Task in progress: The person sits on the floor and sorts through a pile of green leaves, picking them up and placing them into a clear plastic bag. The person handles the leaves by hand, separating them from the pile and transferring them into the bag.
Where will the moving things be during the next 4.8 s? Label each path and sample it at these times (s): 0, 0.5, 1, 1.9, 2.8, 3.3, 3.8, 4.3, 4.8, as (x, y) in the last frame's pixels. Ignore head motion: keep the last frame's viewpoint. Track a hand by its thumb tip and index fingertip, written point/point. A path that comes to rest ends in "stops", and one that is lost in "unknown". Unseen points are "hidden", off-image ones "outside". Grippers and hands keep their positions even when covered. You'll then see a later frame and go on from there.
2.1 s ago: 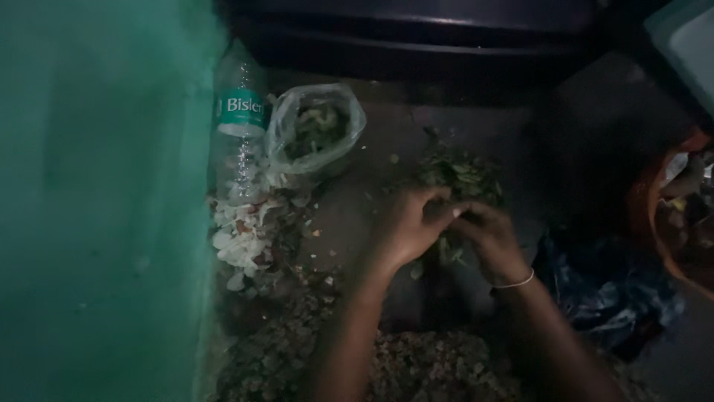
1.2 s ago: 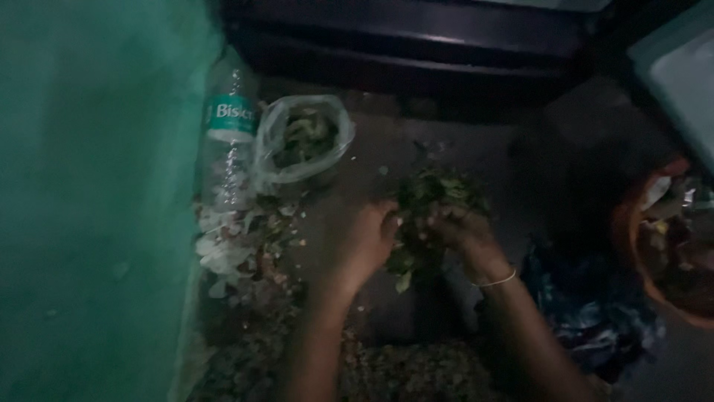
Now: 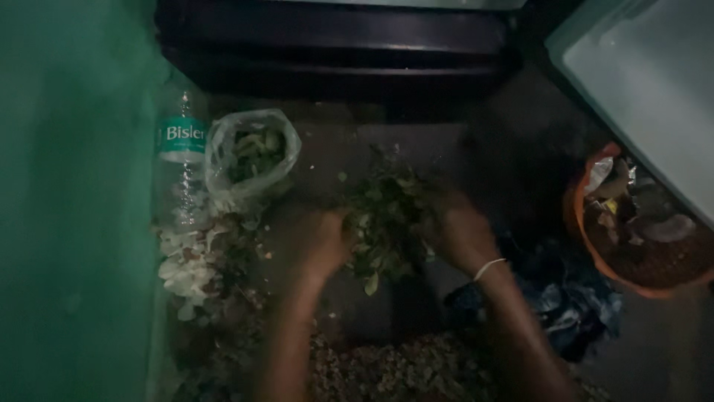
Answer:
left hand: (360, 232)/(350, 205) (358, 226)/(361, 193) (357, 212)/(353, 171) (371, 200)/(366, 172) (360, 186)/(371, 185) (382, 196)/(388, 195) (306, 214)/(297, 219) (345, 219)/(334, 211) (351, 220)/(335, 201)
right hand: (419, 224)/(421, 185) (413, 217)/(402, 192) (440, 186)/(440, 174) (428, 207)/(430, 204) (412, 215)/(409, 198) (403, 207)/(399, 200) (445, 190)/(449, 183) (384, 242)/(367, 216) (413, 206)/(408, 188)

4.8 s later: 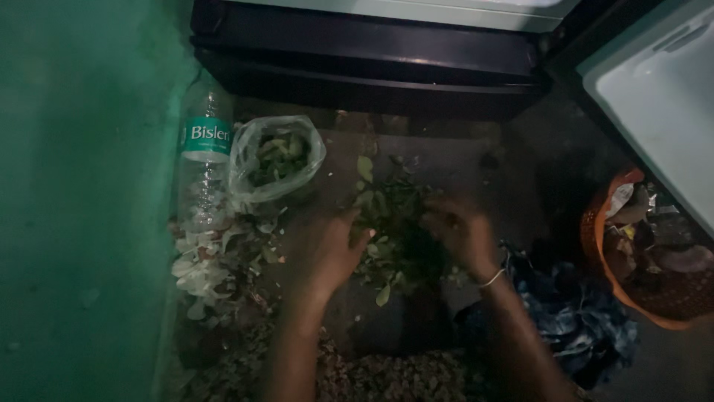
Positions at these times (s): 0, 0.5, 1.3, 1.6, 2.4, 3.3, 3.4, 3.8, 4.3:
left hand: (373, 234)/(357, 214) (381, 234)/(369, 218) (289, 218)/(279, 218) (358, 237)/(357, 225) (401, 236)/(402, 236) (341, 235)/(344, 210) (342, 232)/(344, 209) (339, 246)/(335, 230) (367, 214)/(362, 189)
right hand: (434, 222)/(429, 204) (453, 201)/(452, 196) (475, 242)/(473, 233) (432, 248)/(434, 241) (412, 242)/(410, 218) (415, 240)/(403, 218) (431, 232)/(426, 206) (437, 219)/(435, 198) (442, 225)/(438, 205)

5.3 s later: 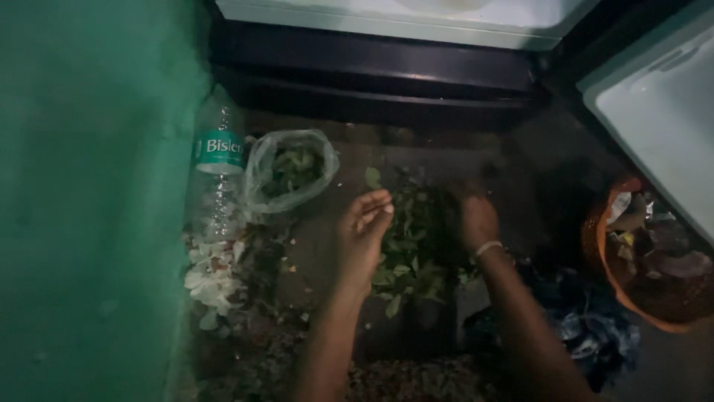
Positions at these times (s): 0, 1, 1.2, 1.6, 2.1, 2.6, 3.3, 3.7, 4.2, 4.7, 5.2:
clear plastic bag of leaves: (291, 171) (291, 171) (291, 171) (291, 171) (291, 171) (291, 171) (291, 171) (291, 171) (291, 171) (295, 168) (315, 161)
pile of green leaves: (415, 243) (415, 243) (415, 243) (415, 243) (415, 243) (415, 243) (415, 243) (415, 243) (397, 242) (398, 235) (399, 236)
left hand: (388, 203)/(386, 190) (312, 201)/(315, 194) (315, 201)/(314, 194) (325, 203)/(322, 194) (324, 199)/(324, 189) (329, 199)/(328, 192) (330, 198)/(332, 195) (331, 196)/(332, 192) (315, 197)/(318, 191) (288, 192)/(254, 175) (315, 198)/(296, 168)
right hand: (451, 206)/(451, 194) (395, 179)/(398, 161) (395, 225)/(396, 189) (428, 240)/(422, 211) (437, 264)/(486, 228) (440, 250)/(437, 221) (457, 270)/(468, 241) (472, 234)/(506, 211) (398, 191)/(410, 163) (372, 266)/(377, 213) (412, 230)/(414, 208)

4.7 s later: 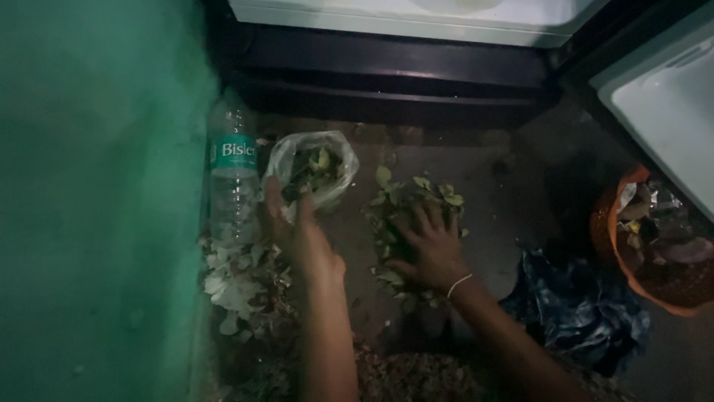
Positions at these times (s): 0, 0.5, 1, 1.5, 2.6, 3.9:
clear plastic bag of leaves: (314, 171) (332, 163) (362, 186) (360, 204) (316, 184) (368, 193)
pile of green leaves: (416, 234) (414, 235) (427, 238) (434, 239) (410, 233) (362, 191)
left hand: (309, 196)/(273, 179) (334, 200)/(314, 171) (365, 215)/(353, 153) (400, 240)/(417, 182) (318, 205)/(276, 158) (355, 220)/(343, 159)
right hand: (388, 266)/(391, 213) (423, 229)/(424, 208) (418, 203)/(417, 202) (364, 182)/(363, 187) (429, 215)/(452, 180) (411, 218)/(407, 201)

